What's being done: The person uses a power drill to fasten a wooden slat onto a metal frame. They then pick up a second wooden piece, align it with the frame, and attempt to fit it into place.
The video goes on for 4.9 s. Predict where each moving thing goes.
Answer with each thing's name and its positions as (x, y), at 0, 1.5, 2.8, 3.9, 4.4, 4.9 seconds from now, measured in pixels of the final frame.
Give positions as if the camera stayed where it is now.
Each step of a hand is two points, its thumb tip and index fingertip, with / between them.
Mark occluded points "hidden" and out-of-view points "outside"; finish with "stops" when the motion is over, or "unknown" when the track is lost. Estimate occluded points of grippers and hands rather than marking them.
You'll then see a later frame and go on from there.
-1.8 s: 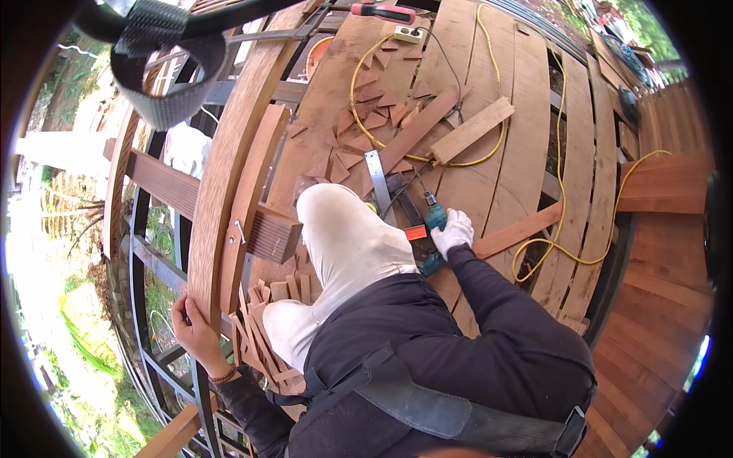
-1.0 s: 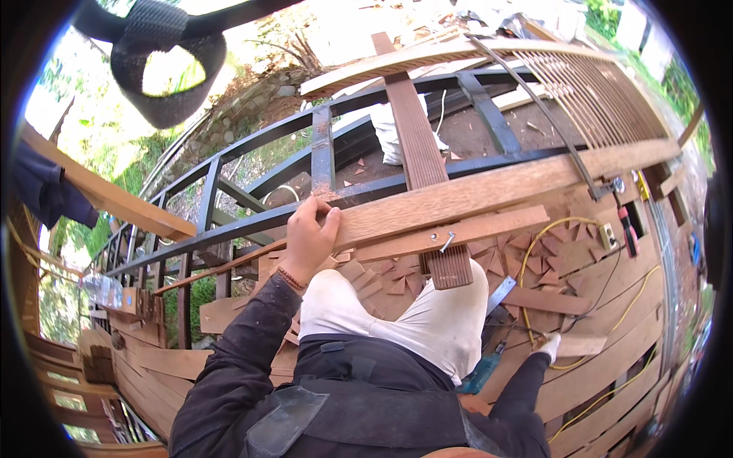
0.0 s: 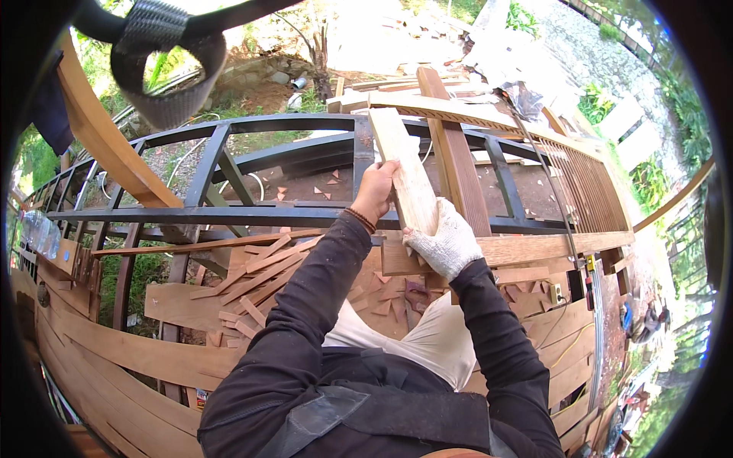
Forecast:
short light wooden plank with dowels: (407, 177) (392, 168) (392, 156) (394, 162) (392, 153) (392, 146)
left hand: (395, 161)/(402, 162) (397, 166)/(396, 168) (394, 170)/(393, 172) (393, 173)/(393, 175) (393, 177)/(392, 177) (395, 182)/(392, 180)
right hand: (406, 233)/(429, 212) (429, 228)/(431, 211) (425, 231)/(432, 211) (427, 227)/(430, 214) (426, 235)/(432, 219) (425, 235)/(432, 219)

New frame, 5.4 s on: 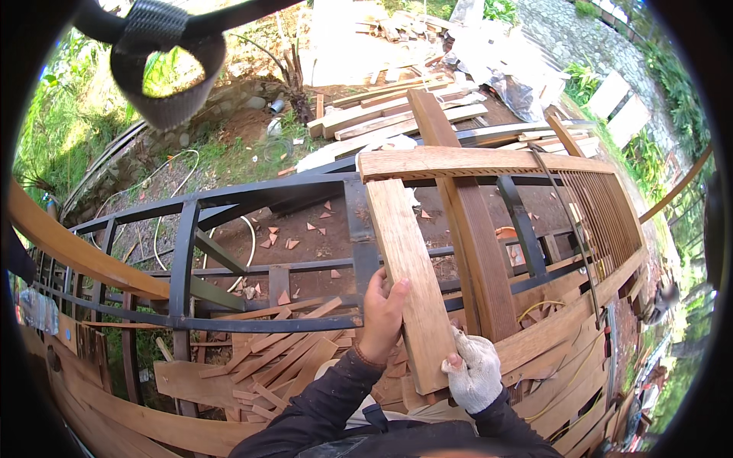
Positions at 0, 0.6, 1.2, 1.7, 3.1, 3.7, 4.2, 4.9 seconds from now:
long metal bar clamp with red handle: (575, 224) (575, 224) (575, 224) (575, 224) (575, 224) (575, 224) (575, 224) (549, 218)
left hand: (402, 280)/(398, 267) (398, 266)/(398, 258) (416, 374)/(404, 355) (409, 364)/(399, 354) (412, 367)/(411, 363) (404, 366)/(401, 365) (400, 363)/(392, 343) (578, 309)/(593, 276)
right hand: (447, 356)/(455, 330) (442, 352)/(450, 323) (447, 378)/(460, 345) (445, 364)/(452, 351) (448, 362)/(460, 356) (446, 365)/(456, 354) (597, 332)/(610, 322) (596, 328)/(595, 326)

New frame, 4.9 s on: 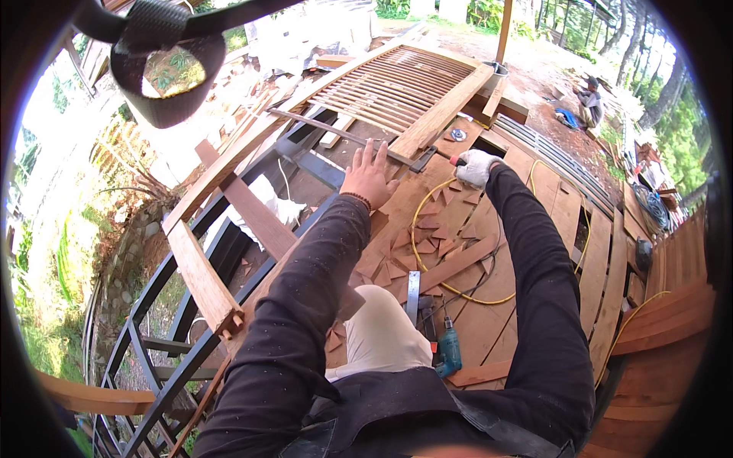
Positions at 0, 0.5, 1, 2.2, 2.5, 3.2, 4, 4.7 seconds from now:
short light wooden plank with dowels: (203, 278) (203, 278) (203, 278) (203, 278) (203, 278) (212, 276) (213, 273) (216, 269)
long metal bar clamp with red handle: (349, 135) (355, 141) (355, 142) (366, 134) (475, 197) (473, 276) hidden hidden
left hand: (394, 180)/(379, 143) (400, 182)/(389, 152) (402, 182)/(391, 152) (368, 148)/(359, 147) (379, 175)/(372, 170) (241, 327)/(236, 318) (244, 319)/(251, 316) (246, 319)/(255, 320)
right hand: (459, 174)/(463, 173) (463, 177)/(467, 174) (467, 170)/(473, 167) (486, 160)/(489, 152) (519, 312)/(521, 310) (467, 378)/(469, 379) (254, 294)/(256, 284) (251, 303)/(267, 294)

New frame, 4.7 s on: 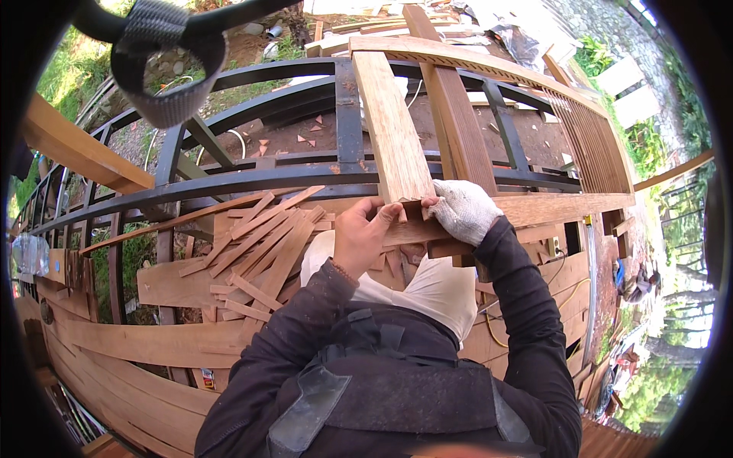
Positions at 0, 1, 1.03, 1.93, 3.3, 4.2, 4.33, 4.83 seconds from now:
short light wooden plank with dowels: (393, 126) (374, 133) (375, 133) (381, 130) (389, 133) (386, 142) (383, 148) (406, 159)
large wooden frame with thin slats: (527, 137) (527, 140) (526, 141) (533, 145) (530, 142) (529, 152) (520, 152) (535, 158)
left hand: (398, 204)/(391, 207) (360, 199)/(368, 194) (360, 200)/(369, 193) (382, 153)/(399, 150) (391, 215)/(387, 227) (393, 230)/(389, 226) (391, 230)/(387, 224) (406, 233)/(403, 228)
right hand: (421, 196)/(429, 197) (397, 247)/(411, 209) (396, 253)/(412, 211) (406, 253)/(430, 213) (431, 213)/(439, 217) (429, 228)/(441, 229) (428, 228)/(442, 228) (439, 229)/(449, 223)

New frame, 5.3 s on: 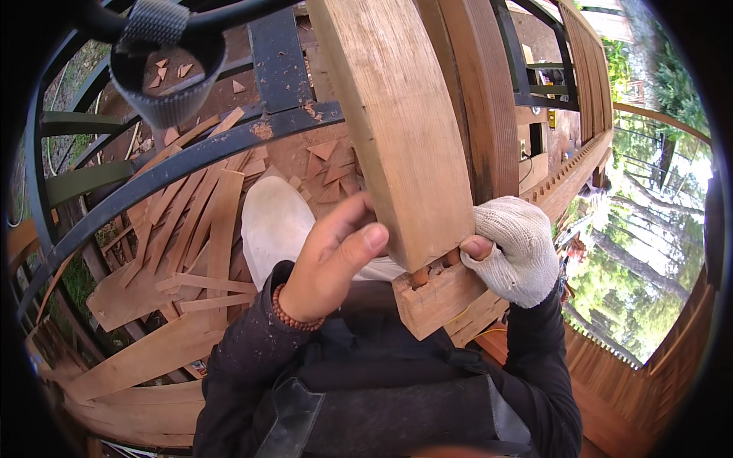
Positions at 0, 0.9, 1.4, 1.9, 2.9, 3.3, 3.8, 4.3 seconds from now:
short light wooden plank with dowels: (395, 120) (391, 132) (377, 119) (357, 62) (349, 54) (342, 55) (299, 47) (410, 77)
large wooden frame with thin slats: (550, 97) (541, 103) (563, 104) (580, 74) (588, 57) (601, 83) (580, 91) (597, 120)
left hand: (377, 224)/(395, 190) (413, 189)/(422, 154) (358, 37)/(395, 32) outside outside (337, 24)/(374, 26) (284, 15)/(329, 27) (341, 199)/(347, 164)
right hand: (453, 248)/(469, 231) (442, 307)/(466, 227) (468, 285)/(466, 238) (465, 279)/(464, 249) (429, 294)/(438, 270) (489, 226)/(509, 200) (484, 231)/(506, 205) (533, 205)/(557, 173)

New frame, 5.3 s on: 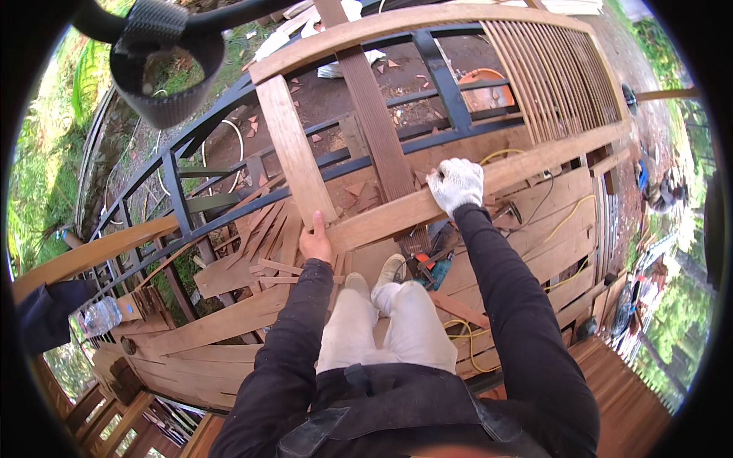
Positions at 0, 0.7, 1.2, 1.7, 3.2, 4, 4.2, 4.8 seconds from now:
short light wooden plank with dowels: (294, 149) (304, 154) (314, 156) (313, 154) (297, 143) (302, 156) stops
large wooden frame with thin slats: (458, 97) (466, 100) (471, 97) (484, 98) (472, 80) (388, 120) stops
hand saw with orange handle: (419, 254) (419, 254) (419, 254) (419, 254) (419, 254) (419, 254) (417, 248) (463, 234)
left hand: (317, 212)/(318, 221) (335, 222)/(330, 232) (328, 229)/(336, 235) (328, 253)/(347, 239) (286, 210)/(287, 207) (245, 185)/(241, 185) (241, 176)/(237, 176) (272, 169)/(268, 173)
right hand: (433, 175)/(443, 177) (442, 182)/(449, 181) (449, 185)/(454, 184) (318, 148)/(334, 129) (336, 192)/(340, 171) (418, 297)/(419, 295) (418, 262)/(419, 256) (446, 232)/(448, 229)

